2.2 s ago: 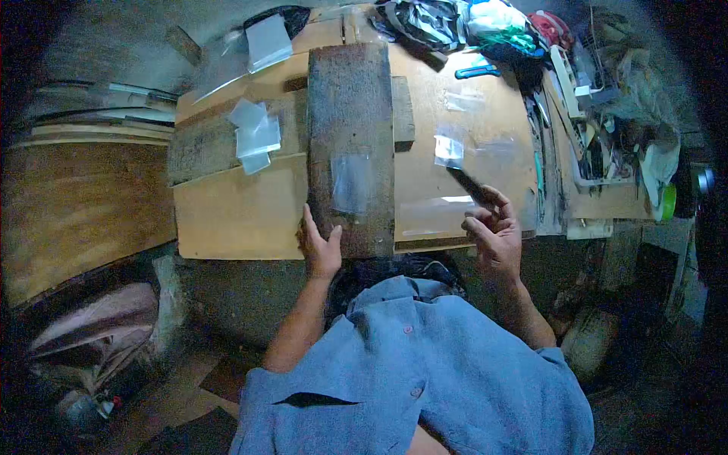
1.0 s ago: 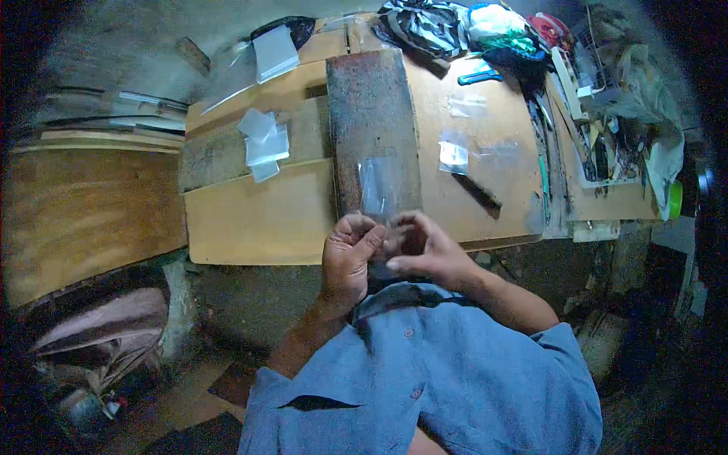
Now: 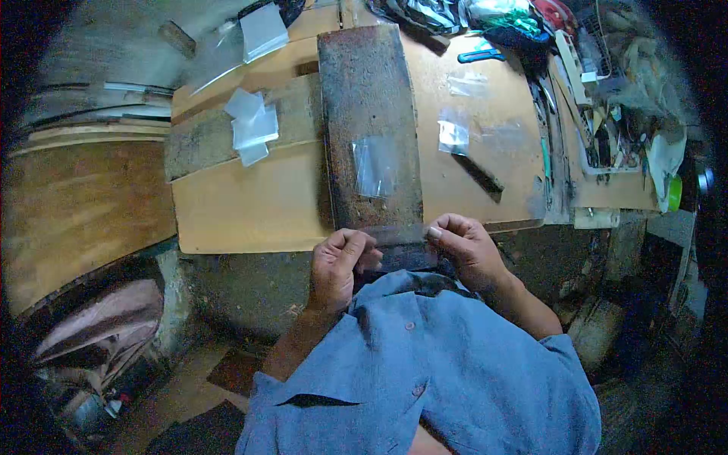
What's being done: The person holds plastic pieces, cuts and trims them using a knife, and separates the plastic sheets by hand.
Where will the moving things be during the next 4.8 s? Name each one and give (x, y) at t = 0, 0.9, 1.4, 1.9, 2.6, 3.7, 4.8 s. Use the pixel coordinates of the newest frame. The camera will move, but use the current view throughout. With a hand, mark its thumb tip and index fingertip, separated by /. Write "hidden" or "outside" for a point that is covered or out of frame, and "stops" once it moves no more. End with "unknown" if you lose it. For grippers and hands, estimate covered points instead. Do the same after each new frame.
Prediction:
clear plastic sleeve: (398, 241) (400, 235) (393, 235) (393, 237) (388, 232) (368, 212) (368, 227)
wooden-handled awl: (478, 173) (478, 173) (478, 173) (478, 173) (478, 173) (475, 173) (475, 61)
left hand: (363, 235)/(368, 242) (351, 238)/(364, 226) (365, 239)/(368, 253) (386, 244)/(385, 241) (380, 233)/(383, 240) (357, 216)/(362, 223) (363, 235)/(368, 239)
right hand: (434, 231)/(429, 234) (426, 238)/(429, 210) (420, 239)/(425, 208) (411, 248)/(408, 232) (461, 188)/(473, 168) (497, 184)/(504, 161) (594, 439)/outside

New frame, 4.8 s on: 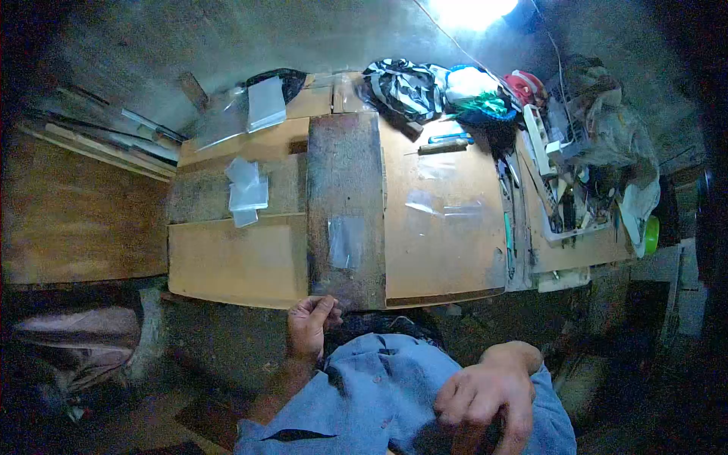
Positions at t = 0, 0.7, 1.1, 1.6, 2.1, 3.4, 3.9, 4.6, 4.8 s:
clear plastic sleeve: (332, 291) (314, 297) (313, 313) (332, 278) (333, 268) (347, 297) (358, 295) (348, 292) (346, 296)
large knife with dark handle: (403, 125) (403, 125) (393, 119) (437, 246) (397, 305) (378, 288) (390, 257) (412, 228) (400, 235)
left hand: (327, 297)/(332, 301) (307, 305)/(312, 309) (304, 317)/(310, 320) (329, 282)/(334, 287) (326, 266)/(332, 272) (349, 319)/(349, 323) (357, 301)/(361, 302) (329, 294)/(327, 291) (330, 299)/(331, 297)
right hand: outside (402, 133)/(404, 122) (407, 125)/(410, 123) (448, 293)/(448, 277) (441, 339)/(440, 316) (435, 307)/(432, 286) (365, 304)/(371, 282) (371, 289)/(383, 267) (366, 297)/(379, 273)

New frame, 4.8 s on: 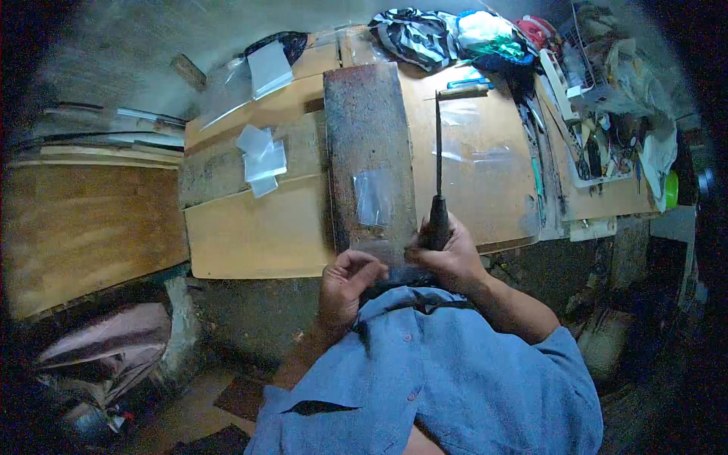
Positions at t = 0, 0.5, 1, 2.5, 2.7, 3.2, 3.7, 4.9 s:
clear plastic sleeve: (384, 255) (390, 258) (340, 229) (376, 254) (385, 240) (377, 190) (377, 196) hidden
large knife with dark handle: (439, 182) (407, 197) (410, 257) (448, 167) (404, 180) (392, 140) (433, 157) (440, 185)
left hand: (370, 260)/(370, 257) (386, 269)/(389, 275) (318, 237)/(329, 241) (379, 273)/(381, 276) (388, 254)/(391, 257) (344, 244)/(340, 235) (322, 142)/(318, 137) (344, 55)/(335, 41)
right hand: (410, 252)/(421, 225) (407, 263)/(410, 237) (459, 286)/(452, 264) (452, 221)/(456, 203) (397, 234)/(404, 217) (392, 182)/(404, 171) (423, 201)/(433, 195) (423, 214)/(432, 202)

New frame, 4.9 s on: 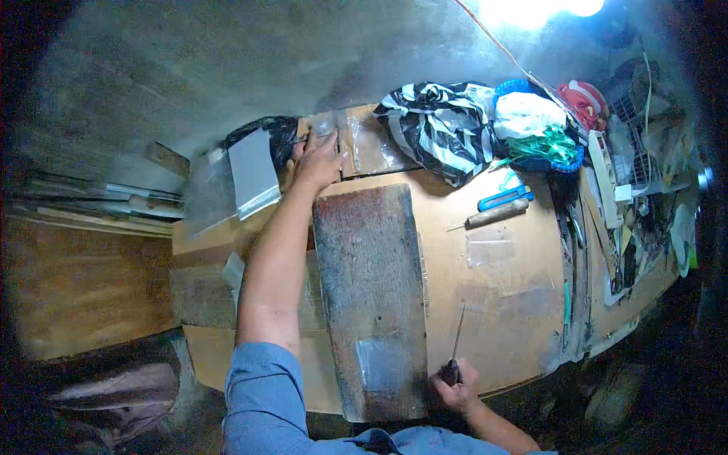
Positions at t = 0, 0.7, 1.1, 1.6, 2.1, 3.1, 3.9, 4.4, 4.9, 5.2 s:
large knife with dark handle: (456, 345) (457, 346) (456, 346) (458, 345) (457, 344) (458, 348) (458, 350) (472, 366) (487, 382) (487, 382)
dark wooden board: (372, 298) (372, 298) (372, 298) (372, 298) (372, 298) (351, 303) (361, 302) (369, 311) stops
clear plastic piece: (323, 125) (307, 158) (305, 224) (317, 263) (305, 159) (320, 129) (320, 129) (320, 129) hidden hidden
left hand: (343, 158)/(332, 135) (310, 169)/(294, 146) (299, 255)/(272, 193) (304, 290)/(239, 223) (308, 184)/(283, 160) (306, 231)/(287, 206) (313, 234)/(295, 210) (312, 367)/(296, 344) (374, 431)/(360, 410) (389, 440)/(375, 421)
right hand: (433, 379)/(445, 367) (433, 380)/(443, 366) (434, 377)/(446, 367) (437, 373)/(447, 364) (436, 374)/(447, 366) (434, 378)/(447, 363) (446, 382)/(456, 366) (482, 384)/(492, 368) (526, 311)/(535, 296) (527, 302)/(533, 293)

